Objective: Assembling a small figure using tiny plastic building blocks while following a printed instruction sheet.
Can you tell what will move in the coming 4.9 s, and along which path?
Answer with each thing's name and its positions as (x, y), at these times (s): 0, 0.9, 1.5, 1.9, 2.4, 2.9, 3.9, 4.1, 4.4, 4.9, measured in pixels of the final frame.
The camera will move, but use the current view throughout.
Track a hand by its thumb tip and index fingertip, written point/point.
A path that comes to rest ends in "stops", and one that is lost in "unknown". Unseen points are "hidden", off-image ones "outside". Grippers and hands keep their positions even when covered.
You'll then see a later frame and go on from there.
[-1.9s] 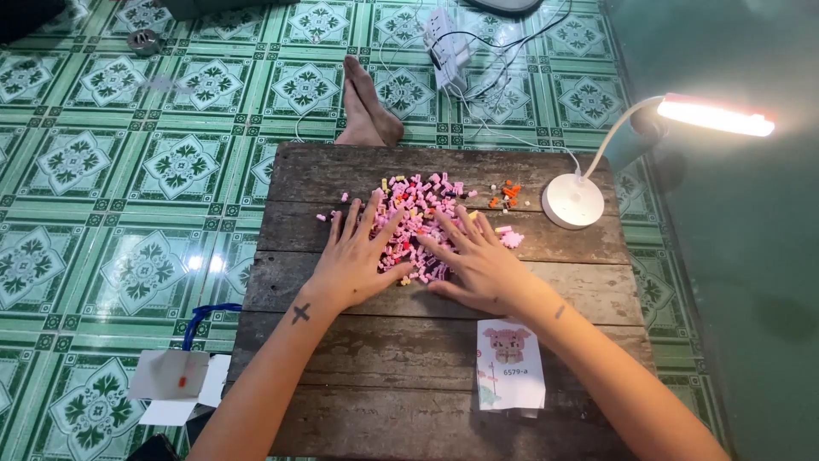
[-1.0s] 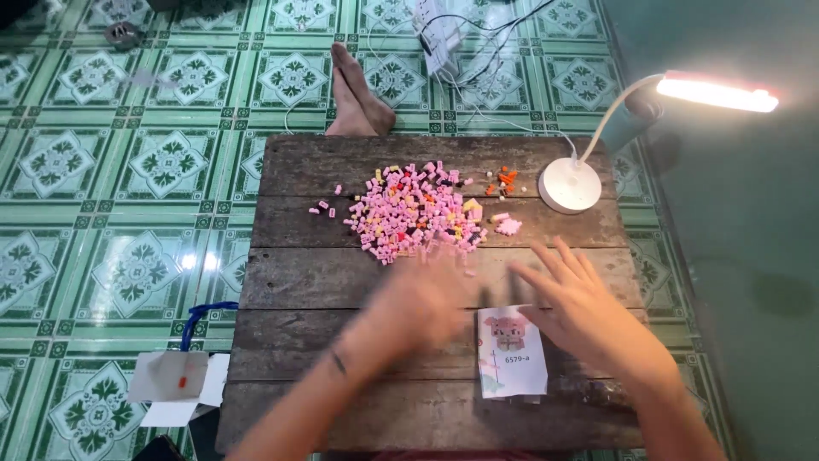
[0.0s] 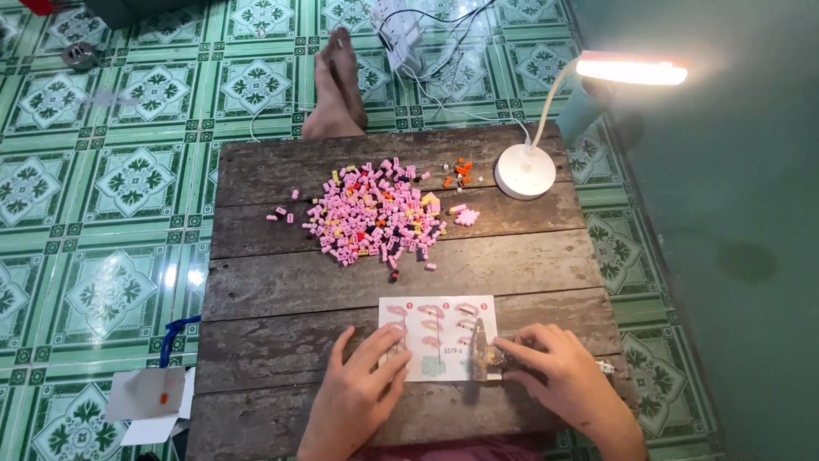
folded paper instruction sheet: (438, 338) (432, 338) (424, 334) (424, 330) (429, 329) (410, 325) (408, 333) stops
small hammer with worn handle: (537, 360) (536, 350) (521, 312) (519, 310) (526, 314) stops
left hand: (401, 372)/(409, 360) (395, 374)/(400, 363) (395, 370)/(402, 358) (395, 366)/(404, 336) (409, 302)/(406, 292) (399, 316)/(393, 313) (360, 261)/(364, 254) (364, 262)/(365, 256) (369, 260)/(370, 257) (401, 240)/(405, 231)
right hand: (512, 375)/(494, 341) (509, 360)/(506, 332) (511, 326)/(501, 303) (512, 322)/(501, 302) (466, 235)/(465, 220) (473, 226)/(470, 213) (432, 234)/(420, 223) (429, 229)/(421, 225) (430, 226)/(424, 226) (421, 241)/(416, 235)

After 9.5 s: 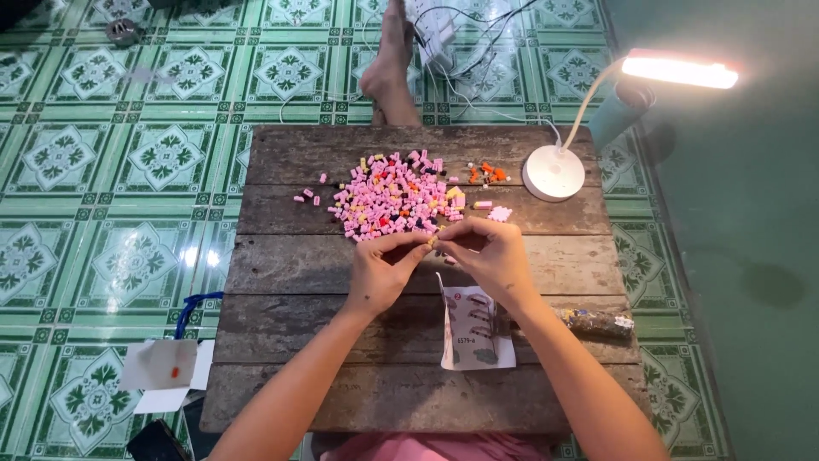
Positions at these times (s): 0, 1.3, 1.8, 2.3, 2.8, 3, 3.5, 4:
small yellow block piece: (433, 241) (392, 270) stops
left hand: (430, 245)/(432, 235) (421, 203)/(425, 210) (434, 220)/(433, 218) (436, 249)/(435, 227) (437, 254)/(438, 234) stops
right hand: (436, 246)/(437, 235) (451, 234)/(452, 227) (453, 225)/(454, 208) (435, 245)/(437, 230) (435, 251)/(436, 235) stops

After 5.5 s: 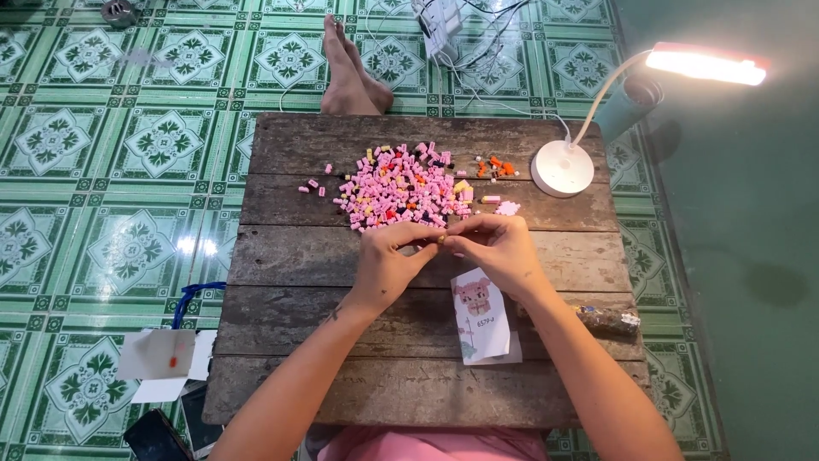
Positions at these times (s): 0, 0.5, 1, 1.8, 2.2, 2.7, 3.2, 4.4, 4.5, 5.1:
folded paper instruction sheet: (485, 320) (485, 320) (475, 324) (452, 326) (454, 325) (459, 327) (482, 322) stops
small yellow block piece: (442, 239) (448, 240) (406, 262) (348, 260) (330, 248) stops
left hand: (439, 243)/(448, 232) (444, 241)/(453, 232) (404, 269)/(408, 254) (347, 264)/(345, 257) (331, 254)/(328, 245) (350, 271)/(348, 263) (412, 252)/(422, 249) (408, 253)/(411, 254) (407, 255)/(411, 256) (423, 258)/(424, 255)
right hand: (444, 243)/(445, 231) (446, 244)/(450, 233) (450, 296)/(447, 305) (441, 333)/(425, 296) (440, 332)/(424, 294) (433, 325)/(431, 300) (446, 253)/(445, 234) (437, 250)/(439, 246) (440, 252)/(439, 246) (448, 256)/(442, 253)

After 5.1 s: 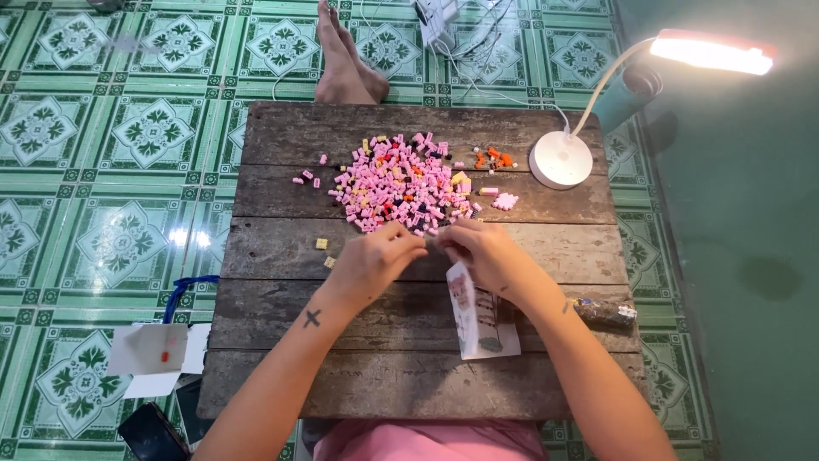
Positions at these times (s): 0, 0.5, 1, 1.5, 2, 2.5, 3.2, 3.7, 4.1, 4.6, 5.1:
tiny pink block: hidden hidden (416, 255) (419, 247) (425, 246) (429, 244) (425, 241) (425, 241) (429, 240) stops
left hand: (420, 251)/(422, 248) (417, 255)/(426, 247) (414, 266)/(422, 247) (414, 247)/(419, 241) (421, 240)/(430, 239) (422, 250)/(431, 242) (427, 245)/(433, 241) (426, 248)/(427, 245) (431, 247)/(430, 238) stops
right hand: (445, 249)/(440, 246) (446, 255)/(439, 253) (443, 257)/(438, 255) (436, 256)/(433, 243) (433, 257)/(431, 246) (431, 255)/(437, 254) (465, 241)/(476, 240) (481, 217)/(495, 221) (440, 245)/(436, 239) (441, 254)/(439, 252) (439, 255)/(441, 255)

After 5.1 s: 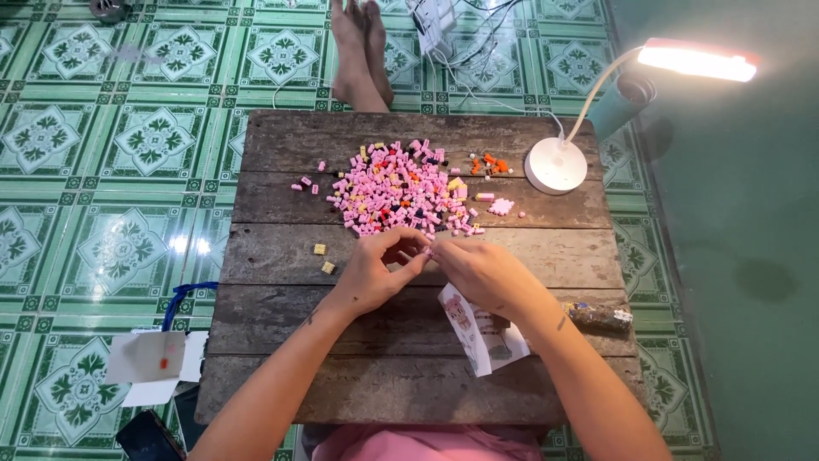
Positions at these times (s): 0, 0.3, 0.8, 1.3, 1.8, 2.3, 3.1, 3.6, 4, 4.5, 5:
folded paper instruction sheet: (485, 330) (485, 330) (485, 330) (472, 334) (474, 327) (474, 327) (474, 327) (457, 319) (447, 311) (442, 314) (437, 315)
left hand: (432, 256)/(431, 245) (430, 266)/(430, 255) (420, 258)/(415, 252) (442, 325)/(447, 312) (415, 277)/(419, 268) (431, 262)/(434, 253) (523, 442)/(525, 412) (424, 377)/(427, 367) (407, 355)/(408, 346) (400, 347)/(399, 338) (410, 350)/(408, 341)
right hand: (436, 261)/(439, 261) (443, 263)/(436, 261) (440, 279)/(428, 272) (518, 237)/(531, 252) (461, 255)/(456, 242) (457, 257)/(454, 252) (461, 257)/(467, 257) (480, 306)/(483, 304) (429, 350)/(432, 349) (429, 352)/(433, 349) (417, 351)/(420, 348)

